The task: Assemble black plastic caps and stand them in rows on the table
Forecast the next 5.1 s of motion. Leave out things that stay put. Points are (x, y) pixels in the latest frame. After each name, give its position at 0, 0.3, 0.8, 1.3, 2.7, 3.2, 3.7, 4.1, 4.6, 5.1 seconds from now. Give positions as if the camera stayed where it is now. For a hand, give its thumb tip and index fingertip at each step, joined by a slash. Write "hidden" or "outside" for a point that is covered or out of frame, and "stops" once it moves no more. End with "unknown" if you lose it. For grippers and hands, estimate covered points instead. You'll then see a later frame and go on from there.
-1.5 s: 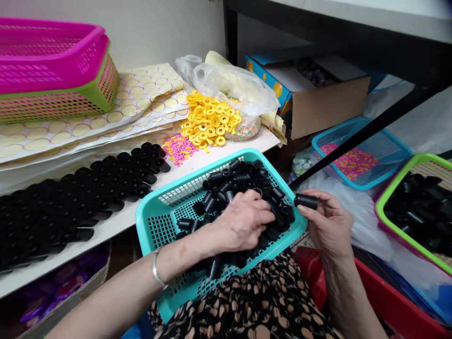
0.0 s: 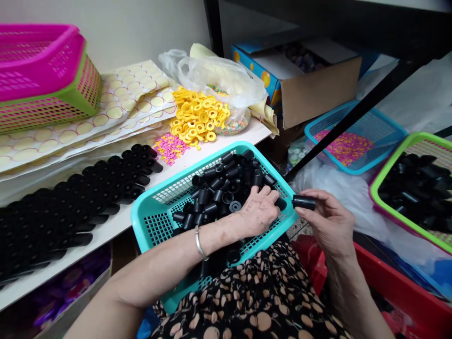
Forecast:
black plastic cap: (304, 202) (305, 204) (268, 193) (257, 200) (232, 214) (96, 238) (91, 218) hidden hidden hidden
black plastic cap piece: hidden hidden (252, 201) (232, 209) hidden hidden hidden hidden hidden hidden
black plastic cap: hidden hidden hidden hidden hidden hidden hidden (231, 185) (226, 190) (208, 210)
left hand: (272, 215)/(269, 217) (269, 214)/(269, 214) (264, 212)/(262, 192) (239, 217)/(244, 213) (242, 228)/(242, 220) (106, 233)/(98, 230) (106, 221)/(109, 213) (202, 209)/(205, 210) (210, 212)/(211, 199) (215, 217)/(219, 206)
right hand: (298, 209)/(308, 196) (306, 210)/(309, 194) (275, 193)/(264, 185) (258, 209)/(260, 187) unknown

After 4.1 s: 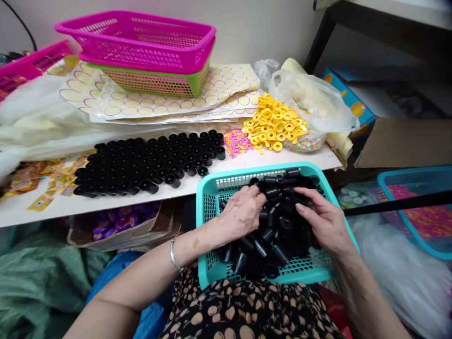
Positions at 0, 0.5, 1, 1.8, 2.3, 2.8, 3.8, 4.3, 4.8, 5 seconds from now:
black plastic cap: (300, 199) (298, 202) (274, 212) hidden hidden hidden hidden hidden hidden hidden
black plastic cap: hidden hidden hidden hidden hidden (283, 223) (318, 214) (303, 214) (299, 218) (297, 219)
black plastic cap piece: hidden hidden hidden hidden hidden hidden hidden (284, 212) (273, 211) (272, 210)
left hand: (261, 207)/(261, 210) (272, 215)/(274, 202) (278, 222)/(283, 213) unknown
right hand: (297, 204)/(294, 189) (301, 208)/(303, 192) (282, 218)/(277, 201) (266, 223)/(257, 216) (271, 220)/(262, 216) (284, 232)/(281, 216) (315, 221)/(322, 208) (309, 218)/(303, 205) (304, 224)/(298, 211) (302, 224)/(296, 212)

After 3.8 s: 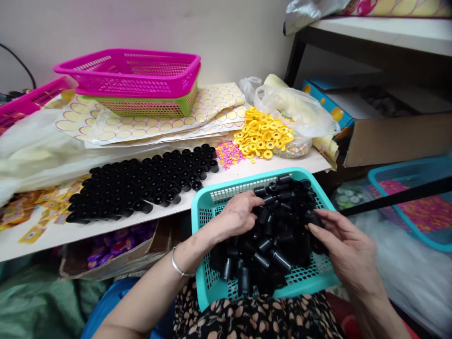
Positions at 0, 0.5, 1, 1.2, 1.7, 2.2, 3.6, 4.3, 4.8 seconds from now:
black plastic cap: (312, 218) (296, 221) (292, 226) (290, 227) (270, 234) (155, 219) hidden hidden hidden
black plastic cap piece: hidden (278, 220) (266, 220) (266, 219) hidden hidden hidden hidden hidden
black plastic cap: hidden hidden hidden hidden hidden hidden (228, 215) (237, 215) (244, 216)
left hand: (254, 218)/(263, 217) (281, 238)/(289, 214) (274, 224)/(272, 214) (276, 225)/(273, 215) (285, 249)/(290, 240) (164, 216)/(157, 213) (232, 226)/(237, 216) (240, 208)/(237, 209) (241, 211)/(240, 207)
right hand: (310, 226)/(316, 212) (303, 224)/(295, 212) (298, 231)/(290, 218) (296, 231)/(288, 219) (272, 266)/(278, 211) (272, 229)/(269, 216) (262, 231)/(259, 211) (252, 242)/(250, 222) (249, 239)/(246, 220)

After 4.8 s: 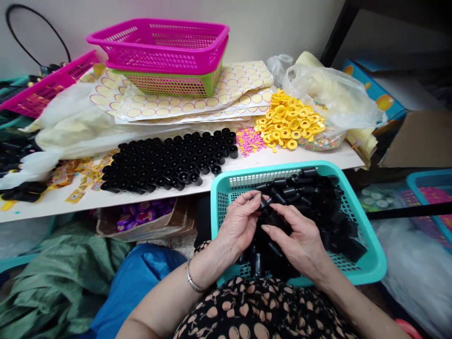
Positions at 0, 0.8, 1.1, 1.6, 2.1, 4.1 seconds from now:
black plastic cap: (264, 202) (250, 213) (153, 201) (149, 194) hidden hidden
left hand: (262, 197)/(260, 193) (263, 224)/(257, 202) (165, 198)/(146, 197) (160, 197)/(136, 196) (188, 189)/(165, 174) unknown
right hand: (267, 225)/(266, 207) (253, 225)/(259, 203) (255, 223)/(256, 207) (225, 188)/(223, 178) (190, 199)/(167, 172) (267, 207)/(258, 203)

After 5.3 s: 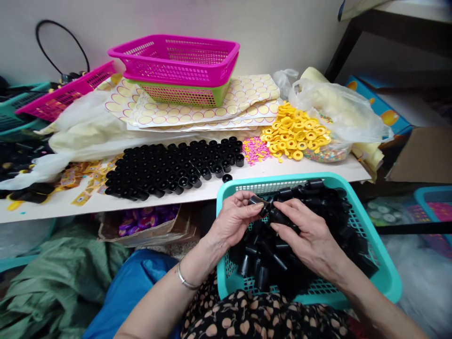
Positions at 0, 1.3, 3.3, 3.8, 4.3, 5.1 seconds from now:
black plastic cap: (257, 202) (182, 201) hidden hidden hidden hidden
black plastic cap: hidden (261, 205) (291, 206) (295, 218) (290, 222) (267, 229)
left hand: (265, 207)/(256, 199) (194, 203)/(189, 192) (191, 204)/(193, 200) (236, 236)/(240, 235) (251, 231)/(251, 223) (274, 251)/(267, 230)
right hand: (277, 224)/(267, 208) (266, 213)/(265, 201) (291, 209)/(293, 199) (300, 223)/(296, 210) (292, 231)/(289, 214) (271, 241)/(263, 225)

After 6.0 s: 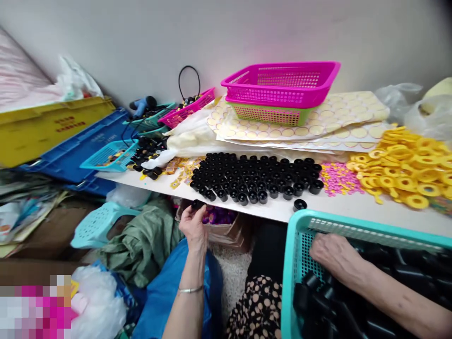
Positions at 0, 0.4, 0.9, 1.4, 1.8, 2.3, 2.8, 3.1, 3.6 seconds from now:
black plastic cap: (198, 204) (196, 194) (209, 192) stops
black plastic cap piece: hidden hidden hidden hidden hidden (359, 267) (374, 276) (368, 252) hidden
black plastic cap: hidden hidden hidden hidden hidden (426, 303) (446, 313) (439, 297) outside
left hand: (205, 206)/(197, 204) (201, 192)/(196, 191) (202, 198)/(192, 192) (364, 260)/(356, 265) (357, 264)/(360, 270) (372, 289)/(370, 275) (393, 300)/(391, 285) (376, 274)/(367, 250) (408, 265)/(404, 267)
right hand: (323, 246)/(322, 260) (342, 242)/(344, 253) unknown

